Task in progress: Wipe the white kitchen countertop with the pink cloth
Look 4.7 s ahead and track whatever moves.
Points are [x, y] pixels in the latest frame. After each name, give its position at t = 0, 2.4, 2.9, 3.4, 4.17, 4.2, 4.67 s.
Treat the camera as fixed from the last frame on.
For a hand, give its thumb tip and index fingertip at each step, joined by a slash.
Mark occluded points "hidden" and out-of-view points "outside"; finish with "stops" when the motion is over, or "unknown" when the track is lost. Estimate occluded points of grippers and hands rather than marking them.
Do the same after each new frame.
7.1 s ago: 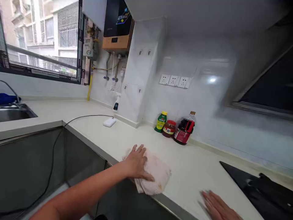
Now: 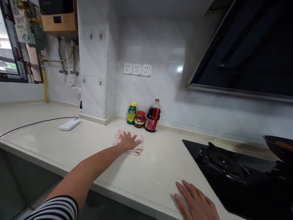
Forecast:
pink cloth: [130, 142] [141, 188] [136, 190] [104, 179] [104, 176] [103, 174] [133, 148]
left hand: [142, 142]/[136, 135] outside/[152, 192] [91, 159]/[93, 156] [93, 162]/[95, 158] [93, 163]/[96, 155] stops

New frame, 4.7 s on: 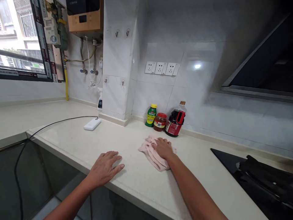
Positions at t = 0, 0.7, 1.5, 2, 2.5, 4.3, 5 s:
pink cloth: [157, 152] [223, 211] [171, 161] [116, 150] hidden hidden [125, 181]
left hand: [122, 166]/[122, 159] [123, 166]/[121, 159] [128, 172]/[128, 164] [124, 163]/[124, 156] [128, 189]/[131, 174] [119, 162]/[117, 159] [115, 161]/[118, 158]
right hand: [151, 146]/[154, 142] [214, 200]/[213, 186] [162, 155]/[164, 150] [110, 153]/[112, 146] unknown

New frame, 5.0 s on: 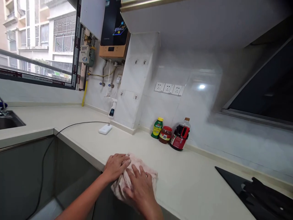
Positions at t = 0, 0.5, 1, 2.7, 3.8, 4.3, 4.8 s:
pink cloth: [135, 182] [143, 188] [151, 195] [163, 205] outside [149, 196] outside
left hand: [129, 161]/[130, 160] [127, 167]/[127, 165] [119, 148]/[122, 151] [122, 160]/[121, 158] [121, 159]/[120, 156] [125, 161]/[125, 158] [144, 178]/[144, 171]

